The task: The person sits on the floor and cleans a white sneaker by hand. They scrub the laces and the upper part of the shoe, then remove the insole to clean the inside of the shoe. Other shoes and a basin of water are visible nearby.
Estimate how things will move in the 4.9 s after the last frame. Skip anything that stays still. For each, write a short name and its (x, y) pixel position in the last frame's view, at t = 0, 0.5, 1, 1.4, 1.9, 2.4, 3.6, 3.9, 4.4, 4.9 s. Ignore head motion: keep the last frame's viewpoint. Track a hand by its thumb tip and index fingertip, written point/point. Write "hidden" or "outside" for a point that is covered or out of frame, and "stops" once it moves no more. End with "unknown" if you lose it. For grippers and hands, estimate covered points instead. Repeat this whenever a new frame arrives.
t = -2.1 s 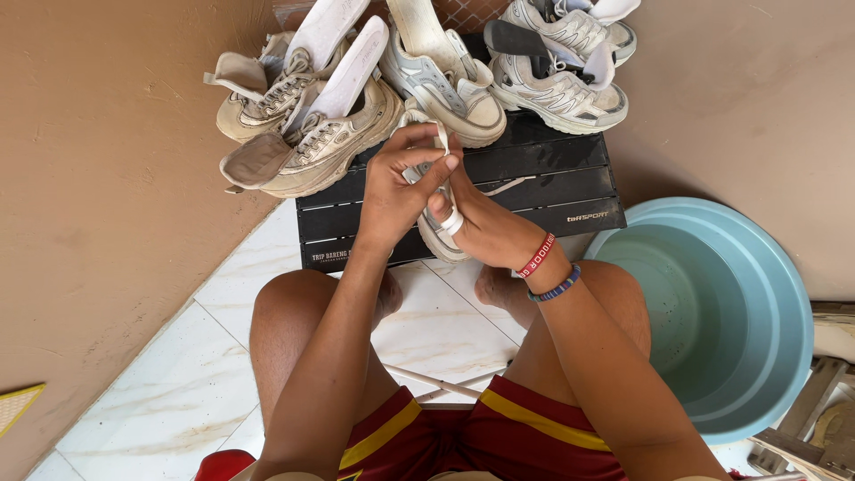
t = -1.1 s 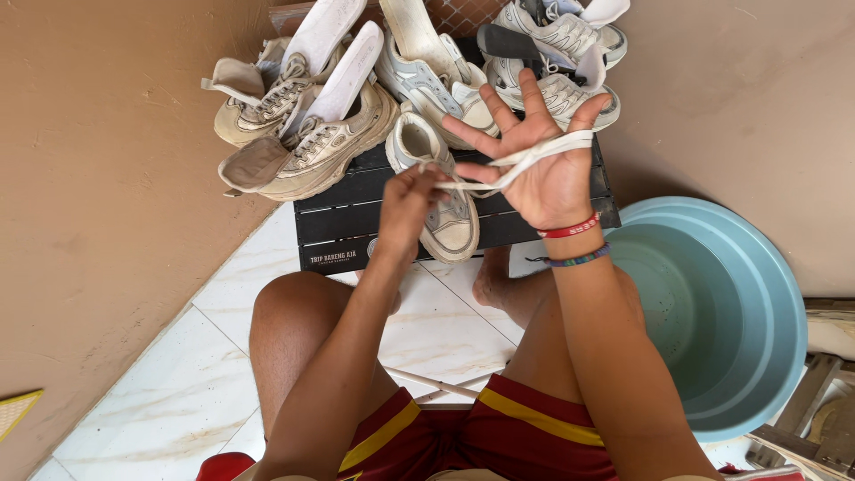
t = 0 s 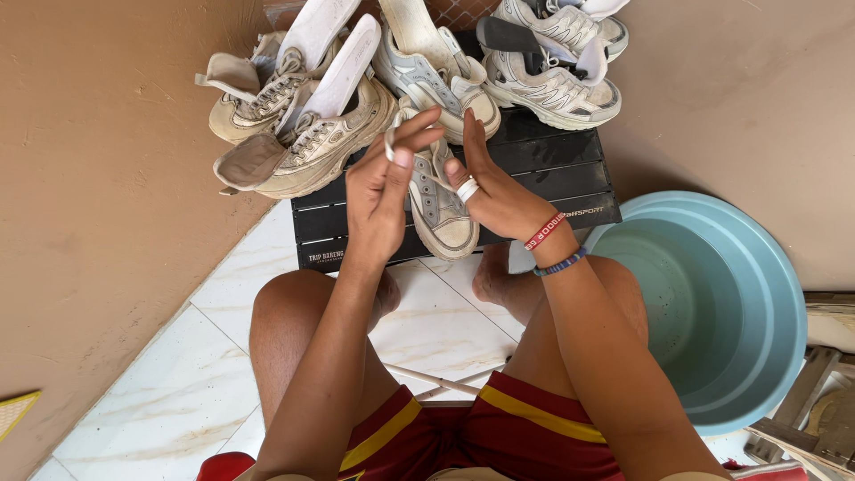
white shoelace: (462, 190) (440, 159) (423, 207) (472, 193) (507, 157) (530, 142) (490, 181) (485, 183) (455, 216) (466, 200)
left hand: (397, 145)/(443, 129) (469, 193)/(502, 164) (438, 162)/(451, 145) (447, 150)/(437, 158) (455, 152)/(450, 173) (470, 163)/(449, 199) (453, 185)/(461, 211) (455, 185)/(452, 209) (457, 173)/(427, 204) (463, 180)/(437, 234)
right hand: (450, 158)/(467, 112) (411, 186)/(426, 124) (395, 223)/(416, 144) (474, 149)/(488, 85) (581, 109)/(539, 66) (617, 102)/(581, 51) (476, 138)/(494, 94) (459, 149)/(484, 111) (439, 191)/(456, 98) (473, 176)/(500, 81)

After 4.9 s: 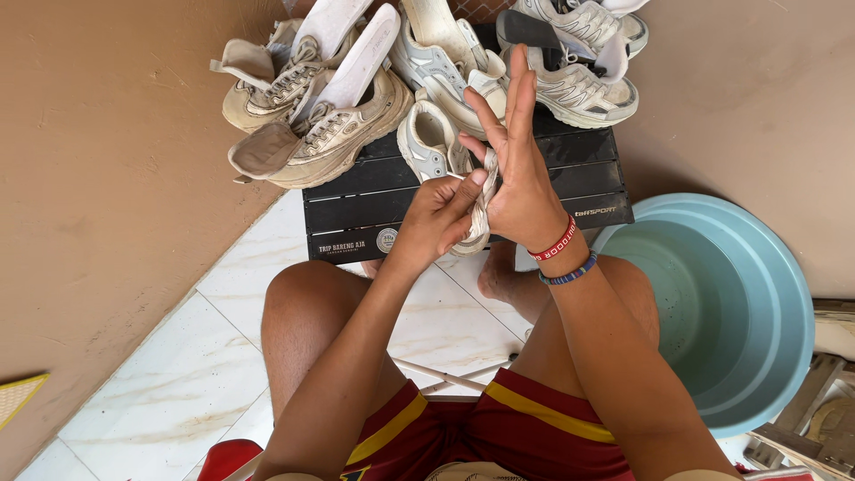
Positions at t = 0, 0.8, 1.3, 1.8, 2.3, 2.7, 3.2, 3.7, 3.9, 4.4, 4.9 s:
white shoelace: (485, 195) (479, 196) (475, 198) (471, 185) (463, 176) (444, 178) (445, 175) (443, 176) (446, 180) (445, 171) (443, 157)
left hand: (483, 174)/(453, 229) (469, 176)/(473, 211) (472, 181)/(452, 214) (461, 165)/(455, 200) (453, 160)/(466, 175) (432, 158)/(449, 171) (446, 161)/(455, 175) (441, 158)/(455, 171) (444, 163)/(457, 175) (440, 154)/(458, 178) (446, 160)/(459, 171)
right hand: (491, 171)/(528, 75) (471, 160)/(506, 84) (463, 182)/(482, 85) (469, 185)/(460, 110) (436, 195)/(476, 197) (467, 192)/(454, 196) (457, 176)/(455, 159) (451, 194)/(453, 185) (458, 187)/(458, 182) (461, 164)/(456, 166) (470, 153)/(474, 127)

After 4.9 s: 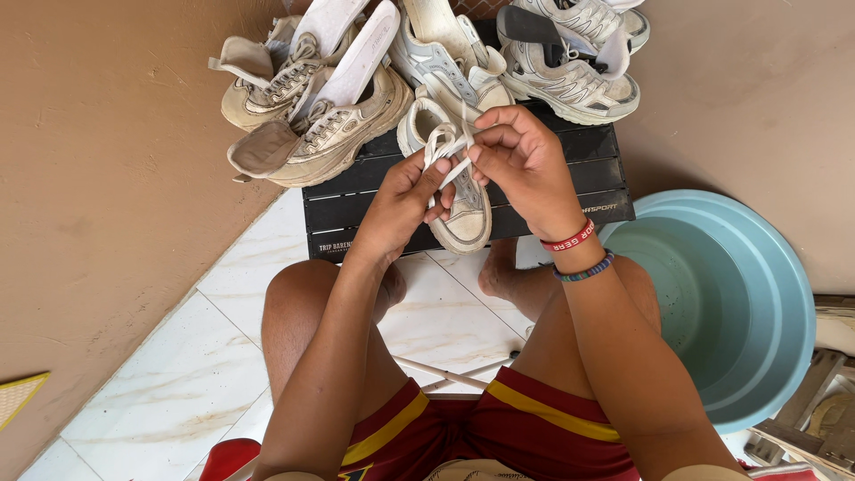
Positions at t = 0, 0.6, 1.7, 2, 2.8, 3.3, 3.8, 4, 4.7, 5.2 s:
white shoelace: (445, 156) (472, 189) (440, 169) (438, 169) (465, 177) (462, 161) (448, 150) (444, 147) (444, 152) (450, 155)
left hand: (447, 159)/(461, 170) (457, 195)/(465, 217) (421, 163)/(430, 191) (430, 159)/(434, 159) (461, 169)/(466, 162) (449, 172)/(447, 157) (439, 157)/(441, 140) (442, 156)/(436, 147) (443, 156)/(449, 151) (453, 153)/(461, 149)
right hand: (472, 152)/(475, 125) (499, 168)/(469, 153) (451, 201)/(452, 219) (450, 197)/(455, 216) (478, 162)/(468, 162) (482, 159)/(481, 163) (454, 161)/(458, 175) (460, 149)/(458, 147) (451, 157)/(450, 147) (459, 171)/(462, 172)

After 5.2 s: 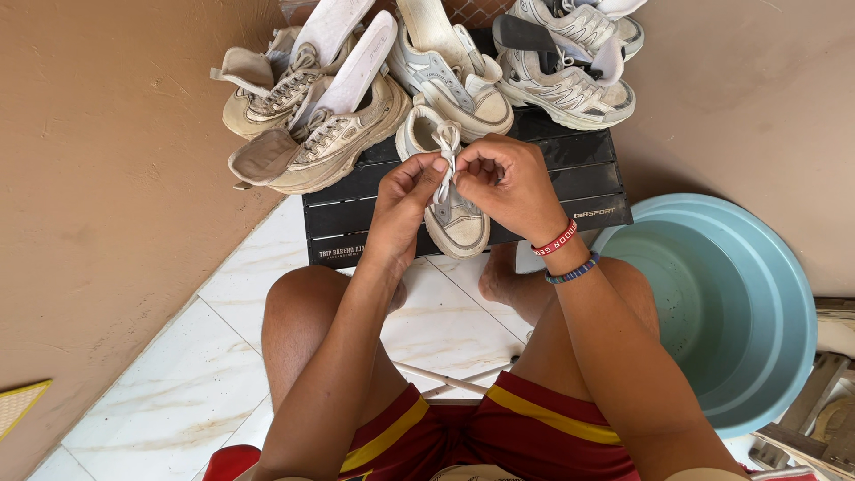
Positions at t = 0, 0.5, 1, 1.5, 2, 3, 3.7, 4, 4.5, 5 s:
left hand: (451, 159)/(458, 155) (464, 170)/(465, 165) (445, 158)/(453, 154) (447, 159)/(450, 157) (454, 167)/(454, 159) (457, 166)/(453, 160) (459, 177)/(460, 183) (457, 190)/(457, 191) (465, 168)/(462, 149) (444, 152)/(447, 145)
right hand: (457, 176)/(459, 177) (465, 184)/(473, 187) (457, 165)/(457, 173) (455, 170)/(458, 179) (459, 163)/(458, 180) (461, 163)/(461, 154) (464, 159)/(464, 156) (455, 173)/(452, 178) (473, 151)/(463, 145) (464, 168)/(456, 155)

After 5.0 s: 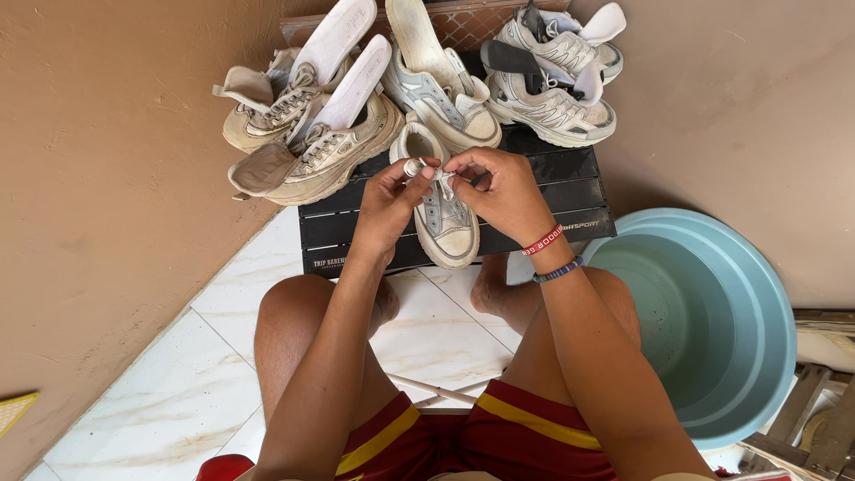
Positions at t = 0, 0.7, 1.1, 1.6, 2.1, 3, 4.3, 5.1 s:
white shoelace: (434, 175) (433, 180) (434, 165) (446, 154) (449, 167) (432, 162) (491, 189) (462, 203)
left hand: (434, 168)/(436, 161) (442, 180)/(437, 169) (431, 173)/(427, 160) (444, 179)/(436, 163) (446, 182)/(447, 170) (436, 171)/(431, 164) (412, 185)/(407, 156) (388, 189)/(399, 163)
right hand: (452, 182)/(445, 170) (445, 171)/(435, 166) (447, 166)/(440, 165) (447, 166)/(445, 169) (448, 187)/(450, 191) (445, 181)/(435, 158) (502, 194)/(496, 185) (464, 176)/(451, 164)

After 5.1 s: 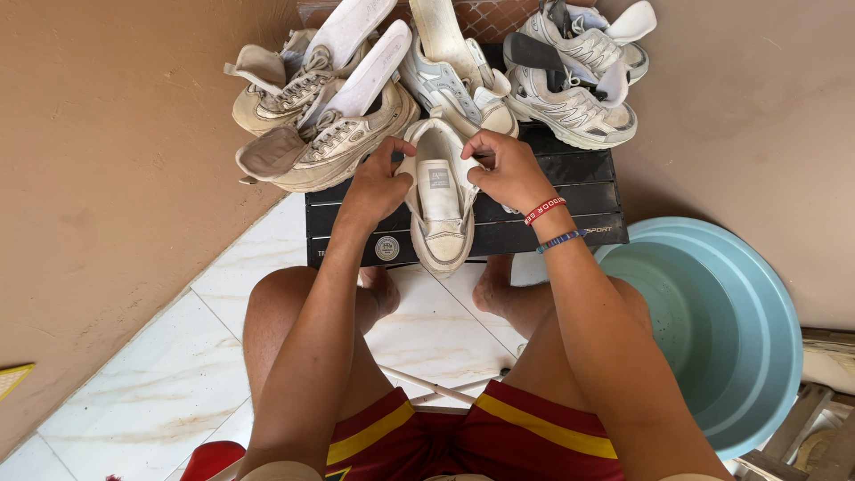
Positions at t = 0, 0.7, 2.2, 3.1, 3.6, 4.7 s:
left hand: (399, 181)/(412, 155) (402, 184)/(421, 165) (443, 233)/(402, 179) (427, 266)/(400, 177) stops
right hand: (478, 172)/(465, 159) (474, 182)/(456, 166) (456, 221)/(450, 202) (452, 184)/(457, 186) (424, 179)/(456, 176) (421, 196)/(438, 197)

